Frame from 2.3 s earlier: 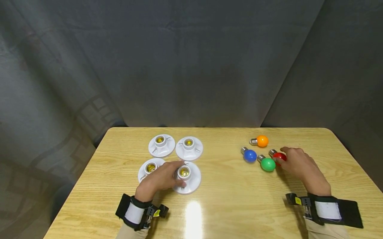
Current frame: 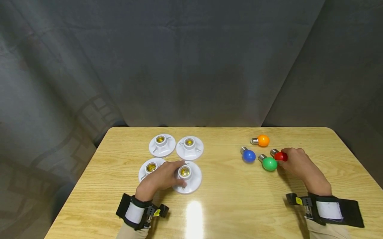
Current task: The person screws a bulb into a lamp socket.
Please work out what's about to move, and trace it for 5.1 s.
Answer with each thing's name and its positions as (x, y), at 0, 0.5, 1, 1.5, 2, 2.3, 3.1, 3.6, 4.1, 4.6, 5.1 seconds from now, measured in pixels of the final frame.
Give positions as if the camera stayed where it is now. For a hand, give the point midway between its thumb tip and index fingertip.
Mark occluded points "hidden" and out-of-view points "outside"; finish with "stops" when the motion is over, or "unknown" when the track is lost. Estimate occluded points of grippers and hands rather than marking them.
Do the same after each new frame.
red light bulb: (280, 157) (280, 156) (283, 154) (285, 152) (285, 151) stops
white lamp socket: (186, 177) (186, 177) (186, 177) (186, 176) (186, 176) (187, 177) (191, 177) (194, 178) (195, 178) stops
left hand: (188, 175) (187, 175) (187, 175) (187, 175) (187, 175) (189, 175) (193, 176) (196, 177) (197, 177) stops
right hand: (285, 160) (286, 161) (287, 159) (289, 158) (289, 154) (289, 153) (288, 151) stops

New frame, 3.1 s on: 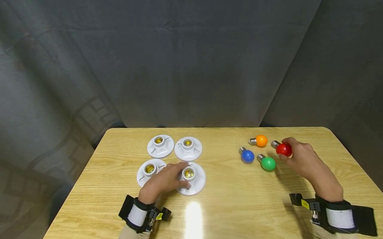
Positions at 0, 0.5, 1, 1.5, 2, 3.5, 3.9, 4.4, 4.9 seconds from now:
red light bulb: (283, 149) (283, 149) (283, 149) (283, 148) (282, 148) (277, 148) (275, 149) (273, 149) (270, 150)
white lamp socket: (190, 178) (193, 178) (194, 179) (195, 179) (196, 179) (199, 180) (200, 180) stops
left hand: (191, 177) (194, 178) (196, 178) (197, 178) (198, 178) (200, 179) (202, 180) stops
right hand: (286, 151) (286, 151) (285, 151) (284, 150) (283, 150) (278, 150) (276, 151) (275, 151) (271, 152)

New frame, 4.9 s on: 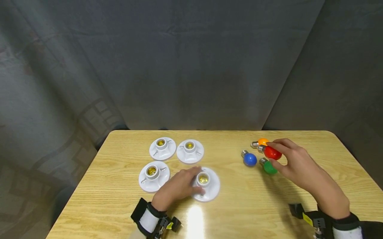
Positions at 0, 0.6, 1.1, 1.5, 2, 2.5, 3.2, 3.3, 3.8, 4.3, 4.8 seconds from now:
red light bulb: (272, 153) (268, 153) (266, 153) (264, 154) (262, 154) (259, 155) (254, 157) (252, 157) (249, 159) (246, 160) (243, 163)
white lamp socket: (204, 184) (206, 184) (207, 184) (208, 184) (209, 185) (210, 184) stops
left hand: (206, 183) (208, 184) (209, 185) (210, 186) (211, 186) (212, 185) (213, 185) stops
right hand: (273, 156) (269, 156) (267, 156) (264, 157) (262, 157) (258, 158) (254, 159) (253, 160) (250, 161) (247, 164) (243, 165)

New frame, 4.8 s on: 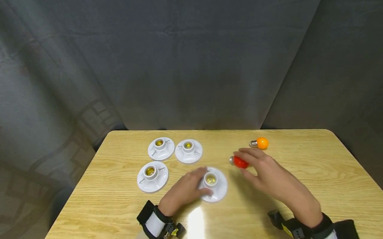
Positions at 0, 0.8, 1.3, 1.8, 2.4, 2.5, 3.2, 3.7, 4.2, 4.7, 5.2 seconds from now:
red light bulb: (241, 162) (232, 164) (225, 166) (221, 168) (219, 169) (218, 169) (217, 172) (216, 174) stops
right hand: (241, 164) (233, 168) (224, 169) (220, 171) (219, 172) (218, 172) (216, 175) (214, 177) stops

